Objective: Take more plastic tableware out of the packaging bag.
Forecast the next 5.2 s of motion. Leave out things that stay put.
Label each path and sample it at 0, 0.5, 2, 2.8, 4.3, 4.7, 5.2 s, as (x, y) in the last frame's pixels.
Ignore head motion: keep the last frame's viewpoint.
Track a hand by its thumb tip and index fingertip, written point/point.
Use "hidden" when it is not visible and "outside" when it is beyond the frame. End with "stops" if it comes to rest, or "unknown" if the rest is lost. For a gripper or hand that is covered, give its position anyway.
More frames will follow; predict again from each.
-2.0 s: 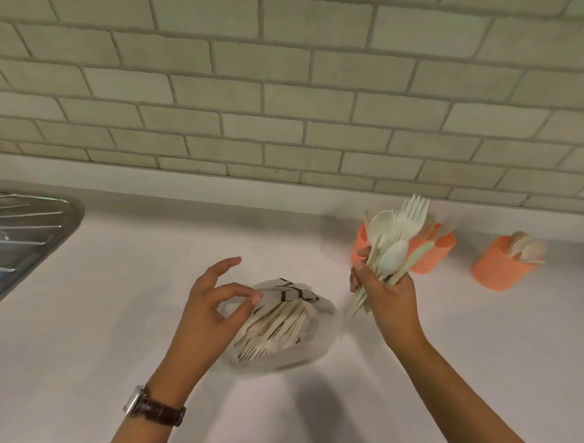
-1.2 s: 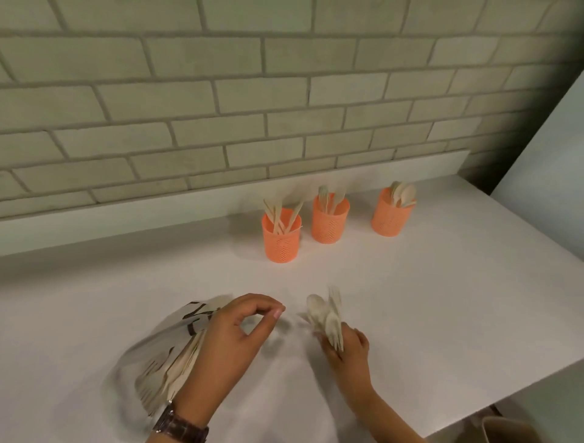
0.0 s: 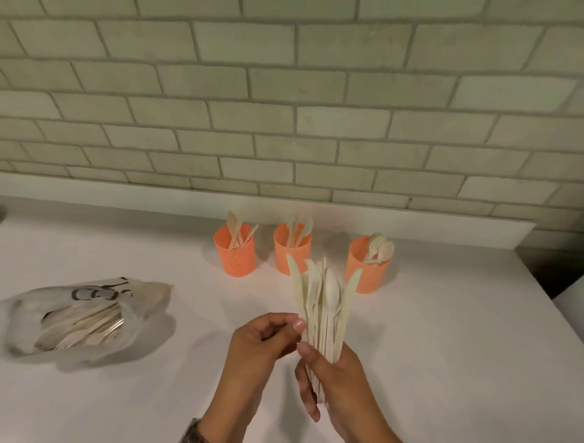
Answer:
bunch of mixed white plastic cutlery: (321, 318) (329, 290) (335, 298) (326, 288) (358, 284) (356, 282) (339, 286)
pair of white plastic knives: (298, 297) (314, 292) (220, 203) (236, 225) stops
white plastic fork: hidden hidden hidden (314, 285) (284, 223) (290, 230) (290, 230)
left hand: (301, 323)/(304, 322) (313, 310)/(332, 307) (225, 213)/(228, 204) (317, 295)/(310, 299) (289, 225)/(283, 222) (325, 270)/(321, 271) (339, 296)/(334, 293)
right hand: (293, 343)/(294, 344) (317, 316)/(324, 320) (321, 322)/(323, 315) (299, 321)/(307, 308) (344, 296)/(336, 294) (331, 302)/(338, 291) (305, 322)/(318, 297)

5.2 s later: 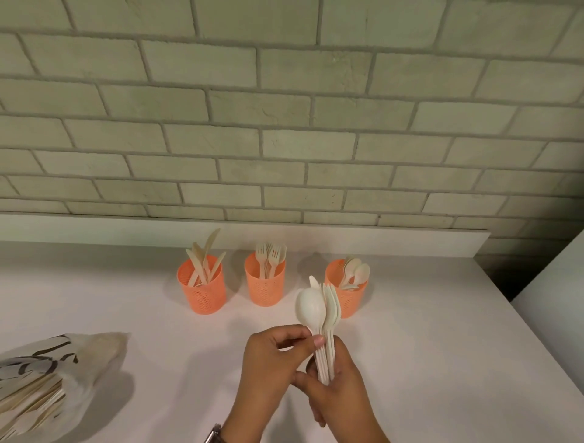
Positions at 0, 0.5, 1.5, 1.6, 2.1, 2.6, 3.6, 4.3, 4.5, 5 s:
bunch of mixed white plastic cutlery: (322, 329) (329, 325) (350, 327) (356, 329) (439, 329) (422, 313) (298, 332) (300, 325) (296, 323) (319, 317)
few white plastic spoons: (314, 324) (311, 329) (302, 327) (304, 321) (340, 237) (347, 269) stops
white plastic knife: hidden hidden (340, 324) (346, 326) (421, 333) (403, 319) (184, 267) (195, 265) stops
left hand: (324, 340)/(318, 337) (314, 329)/(323, 325) (302, 319)/(308, 320) (305, 316)/(308, 312) (344, 235)/(342, 235) (336, 273)/(327, 265) (188, 273)/(185, 274) (193, 274)/(166, 258) (216, 290)/(210, 279) (269, 350)/(276, 347)
right hand: (289, 377)/(301, 343) (319, 334)/(305, 337) (340, 331)/(328, 336) (346, 335)/(336, 337) (423, 336)/(415, 345) (410, 322)/(402, 330) (298, 349)/(284, 353) (300, 353)/(281, 344) (289, 353)/(277, 343) (306, 336)/(300, 336)

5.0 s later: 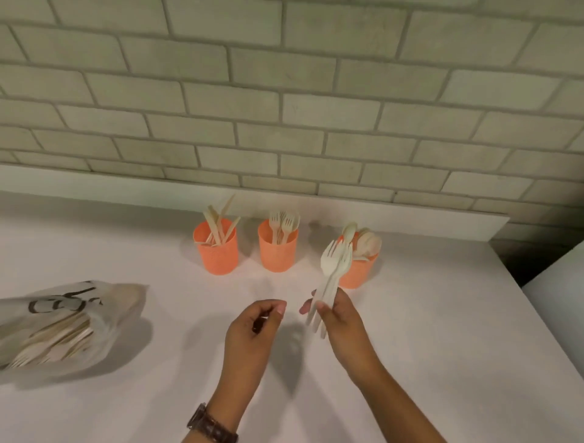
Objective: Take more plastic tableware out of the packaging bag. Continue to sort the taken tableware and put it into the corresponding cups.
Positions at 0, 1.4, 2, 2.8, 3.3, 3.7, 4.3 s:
translucent plastic cutlery bag: (62, 327) (62, 327) (62, 327) (50, 328) (41, 329) (47, 330) (48, 330)
bunch of mixed white plastic cutlery: (330, 281) (279, 215) (270, 230) (276, 231) stops
bunch of white plastic knives and forks: hidden hidden hidden (36, 339) (54, 339) (49, 341) (15, 302)
left hand: (280, 307)/(287, 305) (169, 332)/(184, 324) (26, 306)/(32, 304) outside/(8, 275) outside outside outside
right hand: (316, 299)/(309, 298) (271, 221)/(271, 213) (233, 232)/(236, 216) (61, 329)/(51, 311) (87, 327)/(72, 320) (80, 327)/(70, 318) (16, 316)/outside

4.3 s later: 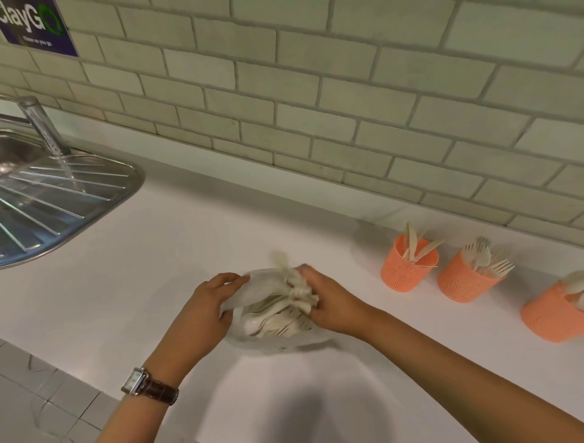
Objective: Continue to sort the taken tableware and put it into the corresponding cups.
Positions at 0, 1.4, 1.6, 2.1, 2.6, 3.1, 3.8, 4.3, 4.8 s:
bunch of white plastic knives and forks: (297, 290) (435, 372) (449, 379) (461, 364) (473, 376) (489, 376) outside outside outside
left hand: (227, 307)/(250, 277) (336, 299)/(366, 291) (344, 305)/(375, 298) (347, 310)/(383, 305) (365, 319)/(394, 310) (419, 353)/(462, 349) outside outside outside
right hand: (293, 302)/(288, 294) (413, 376)/(426, 366) (418, 373)/(432, 366) (430, 361)/(435, 357) (437, 365)/(445, 372) (462, 371)/(475, 372) outside outside outside

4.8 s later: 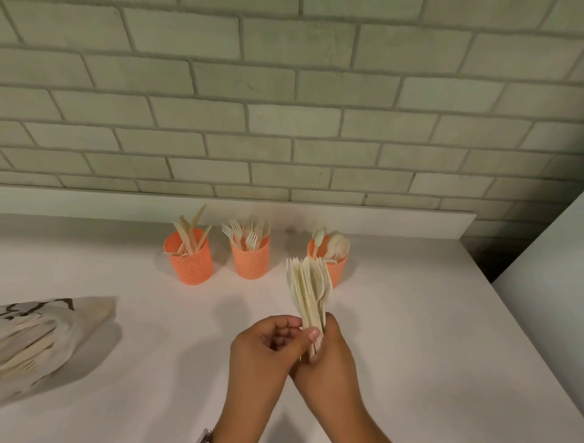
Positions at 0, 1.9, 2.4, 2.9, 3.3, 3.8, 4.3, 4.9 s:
bunch of white plastic knives and forks: (310, 300) (342, 316) (336, 311) (330, 306) (325, 301) (314, 287) (307, 298) (320, 296)
few white plastic knives: (308, 306) (163, 211) (174, 221) (184, 232) stops
few white plastic knives: hidden hidden hidden hidden hidden (305, 293) (292, 309) (280, 303)
left hand: (316, 334)/(306, 326) (158, 210)/(166, 205) unknown
right hand: (283, 348)/(296, 324) (312, 335)/(321, 341) unknown

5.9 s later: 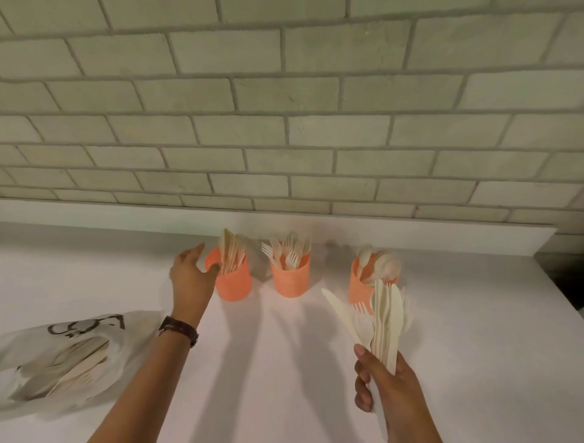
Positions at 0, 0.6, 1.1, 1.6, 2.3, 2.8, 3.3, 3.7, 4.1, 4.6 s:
bunch of white plastic knives and forks: (383, 333) (381, 344) (374, 346) (383, 335) (389, 351) (401, 342) (380, 327) (382, 334) stops
white plastic knife: (349, 324) (337, 342) (196, 226) (223, 253) (224, 252) (224, 252) hidden hidden hidden hidden
white plastic fork: hidden hidden (356, 361) (336, 324) (308, 276) (294, 245) (291, 254) hidden hidden hidden
few white plastic knives: hidden hidden hidden hidden hidden hidden hidden (364, 333) (349, 349) (346, 343)
left hand: (218, 266)/(205, 247) (346, 360)/(354, 358) (203, 230)/(201, 228) (235, 266)/(226, 255) (308, 276)/(308, 276) (303, 246)/(289, 238) (396, 358)/(374, 352) (378, 362)/(372, 359) (358, 353)/(366, 343) (350, 347)/(358, 341)
right hand: (351, 349)/(361, 356) (335, 362)/(350, 362) (342, 378)/(348, 365) (341, 369)/(360, 367) (355, 373)/(371, 383) (369, 359)/(386, 374) (355, 375)/(360, 351) (335, 390)/(355, 345) (367, 346)/(350, 337) (350, 365)/(349, 356)

